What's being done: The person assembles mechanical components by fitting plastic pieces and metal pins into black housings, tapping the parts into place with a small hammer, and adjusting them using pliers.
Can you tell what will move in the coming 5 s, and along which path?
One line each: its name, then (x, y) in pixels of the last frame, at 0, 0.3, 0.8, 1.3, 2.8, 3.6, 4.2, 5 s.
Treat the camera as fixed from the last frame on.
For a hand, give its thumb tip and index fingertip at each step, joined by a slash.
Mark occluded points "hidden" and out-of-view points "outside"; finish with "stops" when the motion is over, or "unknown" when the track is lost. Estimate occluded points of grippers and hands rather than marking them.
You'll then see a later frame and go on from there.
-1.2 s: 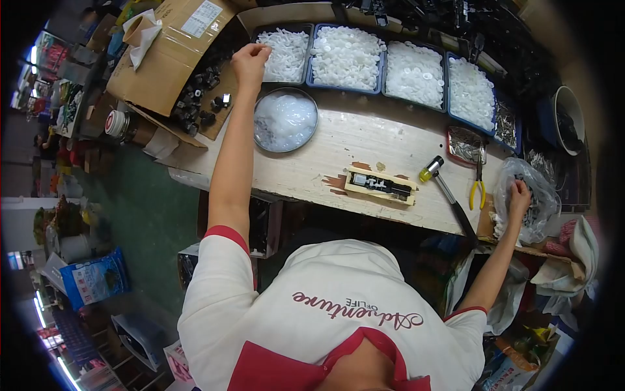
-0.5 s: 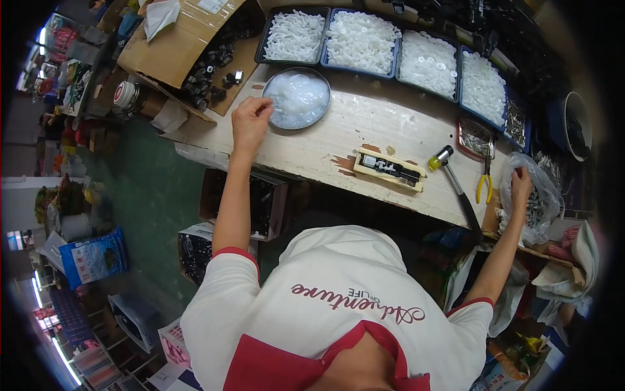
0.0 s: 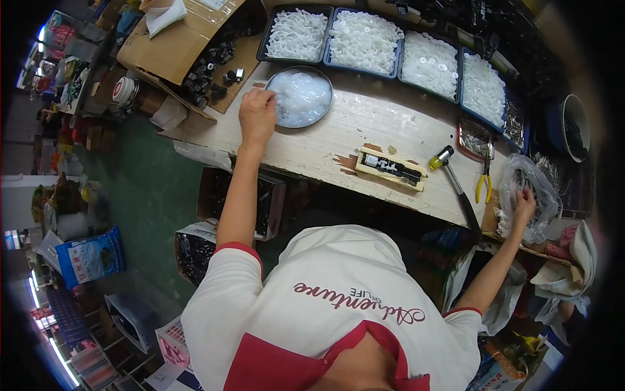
open black housing with white parts: hidden hidden hidden hidden hidden (494, 58) (495, 42) (482, 92)
small white plastic piece: (275, 96) (308, 99) (383, 140) (389, 153) (398, 168) hidden hidden hidden
small gray pin piece: hidden (506, 171) (404, 155) (400, 160) (409, 174) (402, 176) stops
left hand: (275, 100)/(276, 95) (304, 103)/(306, 97) (380, 138)/(381, 136) (388, 147)/(390, 146) (391, 173)/(393, 169) (392, 173)/(395, 171) (393, 173)/(395, 170) (378, 174)/(377, 141)
right hand: (519, 190)/(523, 188) (506, 177)/(510, 167) (412, 166)/(413, 157) (411, 171)/(410, 160) (420, 176)/(422, 172) (480, 130)/(480, 132) (489, 44)/(496, 51) (421, 176)/(426, 158)

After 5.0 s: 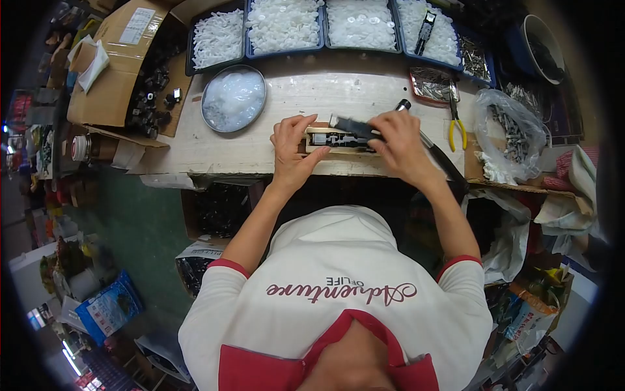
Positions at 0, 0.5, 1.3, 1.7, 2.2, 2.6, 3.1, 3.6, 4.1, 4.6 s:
yellow-faced hammer: (431, 147) (431, 147) (412, 144) (408, 158) (407, 166) (388, 151) (374, 141) (396, 151) (424, 136) (424, 136)
yellow-handled pliers: (456, 123) (456, 123) (456, 123) (456, 123) (456, 123) (456, 123) (456, 123) (456, 123) (458, 116) (446, 134)
black housing with mechanism: (342, 141) (342, 141) (342, 141) (342, 141) (342, 141) (342, 141) (342, 141) (348, 143) (326, 116) (322, 149)
black housing cover: (355, 127) (331, 140) (344, 144) (344, 144) (344, 144) (344, 144) (344, 144) (341, 140) (340, 117) (317, 161)
left hand: (328, 151)/(316, 118) (319, 152)/(319, 133) (313, 149)/(348, 142) (321, 148)/(345, 142) (319, 147)/(346, 129) (317, 147)/(331, 115) (309, 152)/(295, 112) (331, 152)/(329, 109) (324, 115)/(326, 91) (328, 132)/(332, 118)
right hand: (375, 141)/(375, 121) (355, 149)/(349, 131) (408, 144)/(410, 133) (395, 155)/(397, 146) (388, 155)/(394, 156) (366, 138)/(372, 140) (337, 129)/(347, 130) (372, 131)/(380, 134) (448, 126)/(459, 120) (434, 130)/(442, 135)

